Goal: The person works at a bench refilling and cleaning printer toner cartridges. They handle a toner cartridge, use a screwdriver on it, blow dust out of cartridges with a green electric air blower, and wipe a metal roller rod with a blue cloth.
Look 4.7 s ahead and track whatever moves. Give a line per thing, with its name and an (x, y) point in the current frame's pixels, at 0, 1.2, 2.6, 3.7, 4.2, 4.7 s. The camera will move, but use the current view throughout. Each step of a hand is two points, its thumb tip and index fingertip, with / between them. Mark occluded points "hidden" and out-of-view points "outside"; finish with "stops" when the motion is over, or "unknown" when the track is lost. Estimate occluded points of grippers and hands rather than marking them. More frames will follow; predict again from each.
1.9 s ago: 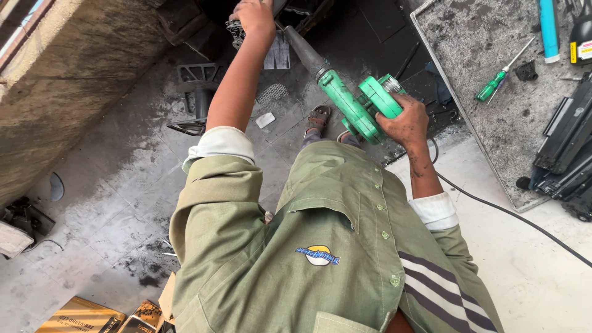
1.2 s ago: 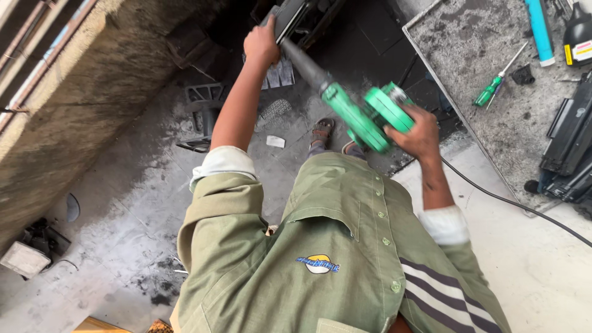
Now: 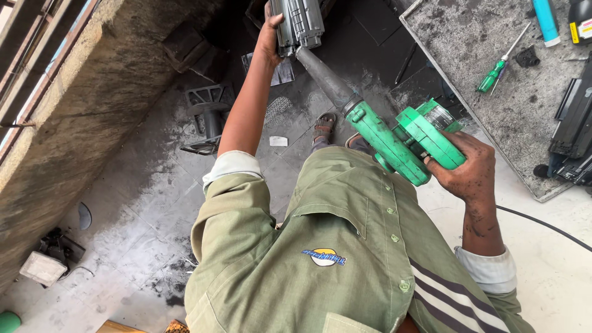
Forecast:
black toner cartridge: (298, 19) (276, 11) (280, 25) (333, 15) (354, 17) (396, 8)
green electric air blower: (398, 139) (383, 106) (377, 132) (475, 166) (520, 172) (553, 118)
left hand: (284, 10)/outside (277, 40)/outside (276, 17)/(270, 2) outside/(350, 9) (340, 13)/(355, 29) (381, 38)/outside
right hand: (426, 159)/(436, 133) (412, 126)/(423, 106) (410, 142)/(417, 118) (479, 191)/(493, 167) (490, 193)/(506, 175) (495, 150)/(510, 138)

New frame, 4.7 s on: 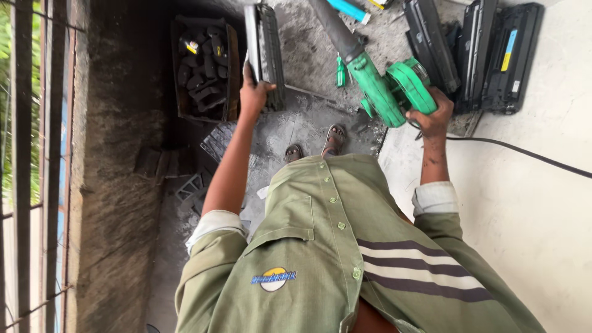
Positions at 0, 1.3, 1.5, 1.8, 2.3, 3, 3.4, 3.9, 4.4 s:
black toner cartridge: (265, 56) (300, 48) (296, 46) (291, 46) (303, 46) (308, 35) (305, 32) (305, 33) (311, 38)
green electric air blower: (384, 86) (390, 63) stops
green-handled screwdriver: (340, 65) (340, 65) (340, 65) (340, 65) (325, 42) (363, 62) (351, 62) (349, 61) (364, 76)
left hand: (269, 82)/(245, 57) (308, 91)/(281, 49) (302, 86)/(280, 51) (296, 68)/(281, 50) (300, 42)/(320, 50) (295, 20)/(320, 21) (291, 17)/(318, 21) (292, 20)/(318, 20) (314, 31)/(332, 32)
right hand: (410, 113)/(415, 96) (433, 105)/(468, 105) (361, 110)/(372, 100) (341, 75)/(356, 56) (331, 54)/(328, 49) (379, 71)/(388, 64) (367, 71)/(375, 65) (362, 70)/(372, 65) (373, 90)/(381, 78)

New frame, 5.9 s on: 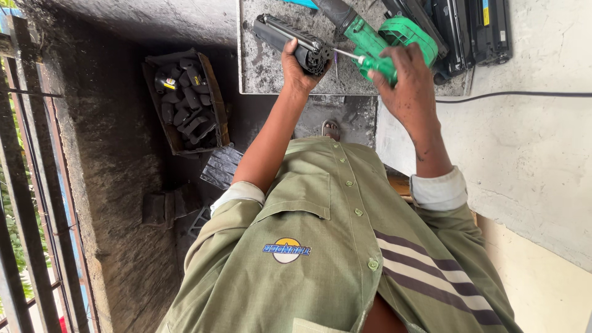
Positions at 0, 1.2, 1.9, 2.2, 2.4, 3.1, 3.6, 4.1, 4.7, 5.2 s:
black toner cartridge: (292, 43) (294, 43) (278, 56) (282, 61) (284, 66) (288, 78) (286, 73) (287, 71) (290, 74) (283, 69)
green-handled screwdriver: (366, 62) (373, 64) (336, 74) (316, 49) (319, 54) stops
thin purple-handled pick: (336, 63) (336, 63) (336, 63) (331, 68) (328, 72) (317, 84) (310, 82) (301, 89) (313, 97) (317, 95)
left hand: (295, 36)/(310, 35) (299, 35)/(315, 35) (295, 68)/(273, 64) (302, 74)/(275, 68) (303, 79)/(271, 74) (299, 80)/(266, 75) (299, 74)/(269, 70) (302, 76)/(270, 71) (300, 76)/(272, 75) (299, 77)/(266, 70)
right hand: (373, 69)/(385, 56) (383, 70)/(391, 59) (344, 86)/(346, 68) (321, 59)/(323, 41) (336, 50)/(335, 39) (324, 83)/(324, 80) (318, 84)/(316, 81) (315, 100)/(306, 95) (324, 104)/(323, 99) (325, 97)/(320, 98)

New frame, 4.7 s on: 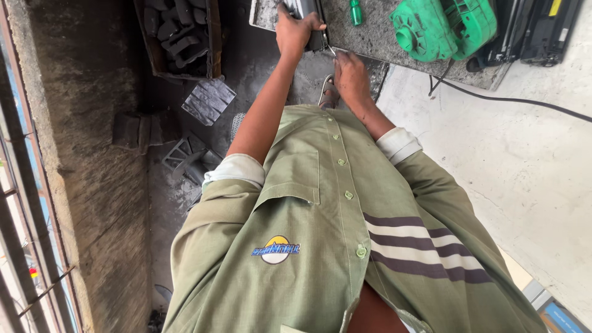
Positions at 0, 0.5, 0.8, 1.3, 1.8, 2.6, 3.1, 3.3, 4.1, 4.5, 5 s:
black toner cartridge: (308, 11) (301, 3) outside (323, 32) (314, 24) stops
thin purple-handled pick: (332, 51) (336, 49) (370, 46) hidden hidden hidden hidden hidden hidden hidden hidden
left hand: (320, 17)/(287, 6) (319, 19)/outside (280, 38)/outside (281, 43)/(319, 6) outside (255, 27)/(255, 9) (255, 32)/(256, 7) (256, 25)/(258, 2) (253, 25)/(257, 12) (262, 30)/(256, 9) (256, 21)/(260, 1)
right hand: (338, 59)/(338, 53) (340, 50)/(334, 50) (365, 43)/(366, 48) (364, 38)/(370, 32) (368, 27)/(366, 34) (363, 26)/(361, 31) stops

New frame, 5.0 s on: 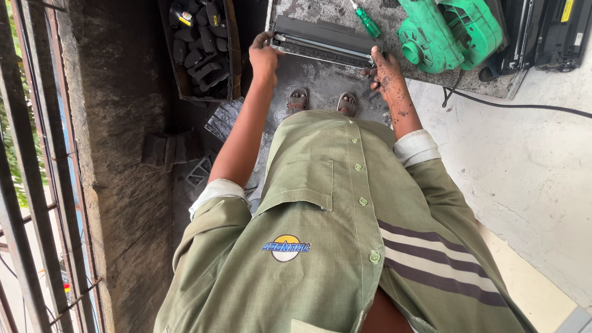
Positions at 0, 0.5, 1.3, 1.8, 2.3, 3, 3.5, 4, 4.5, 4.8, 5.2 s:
black toner cartridge: (324, 43) (323, 42) (323, 43) (325, 41) (326, 28) (306, 36) (300, 41) (303, 45) (307, 48) (314, 47) (318, 37)
thin purple-handled pick: hidden hidden hidden hidden hidden (359, 69) (354, 67) (351, 67) (354, 67) (356, 66) (370, 55)
left hand: (271, 45)/(275, 28) (276, 48)/(275, 30) (275, 62)/(270, 35) (288, 36)/(271, 28) outside/(267, 4) (276, 6)/(255, 17) (262, 16)/(242, 13) (265, 15)/(236, 12) (269, 15)/(237, 13) (274, 15)/(234, 17) (283, 11)/(248, 11)
right hand: (374, 45)/(372, 51) (373, 45)/(372, 51) (373, 46)/(372, 53) (373, 46)/(373, 53) (378, 43)/(367, 57) (367, 78)/(365, 69) (363, 76)/(360, 67) (362, 77)/(356, 68) (364, 75)/(358, 68) (363, 77)/(362, 72) (366, 56)/(377, 46)

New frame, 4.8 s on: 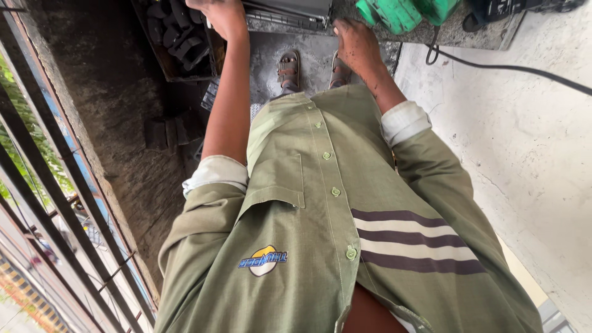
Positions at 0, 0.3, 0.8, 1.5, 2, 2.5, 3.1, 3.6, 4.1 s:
black toner cartridge: (282, 10) outside outside (297, 1) (300, 0) outside (296, 0) (294, 3) (304, 3)
thin purple-handled pick: (333, 25) (345, 11) outside outside outside outside (371, 1) hidden hidden
right hand: (342, 37)/(340, 31) (339, 14)/outside outside outside outside (362, 1)/outside (362, 2)/outside (363, 1)/outside (363, 1)/outside

